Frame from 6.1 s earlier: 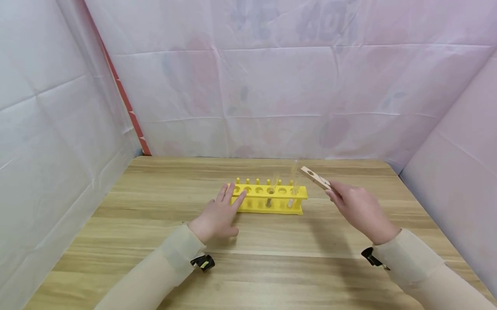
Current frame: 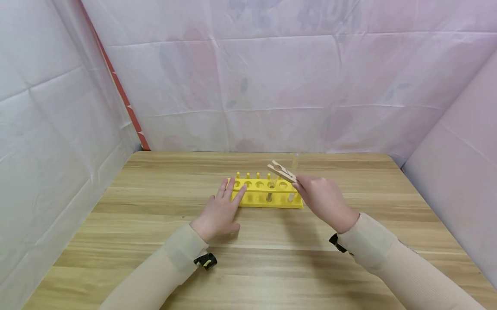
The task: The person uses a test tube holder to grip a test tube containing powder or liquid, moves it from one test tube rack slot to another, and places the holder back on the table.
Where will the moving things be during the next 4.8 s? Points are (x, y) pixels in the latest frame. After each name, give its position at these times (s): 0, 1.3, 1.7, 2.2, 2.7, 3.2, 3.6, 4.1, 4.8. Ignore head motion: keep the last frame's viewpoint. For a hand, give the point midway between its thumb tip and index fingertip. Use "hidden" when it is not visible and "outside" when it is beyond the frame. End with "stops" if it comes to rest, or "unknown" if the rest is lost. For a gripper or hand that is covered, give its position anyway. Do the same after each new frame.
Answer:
wooden test tube holder: (290, 177) (289, 181) (288, 183) (287, 184) (286, 184) (286, 185) stops
right hand: (306, 190) (307, 195) (305, 197) (305, 198) (304, 198) (304, 199) (304, 200) stops

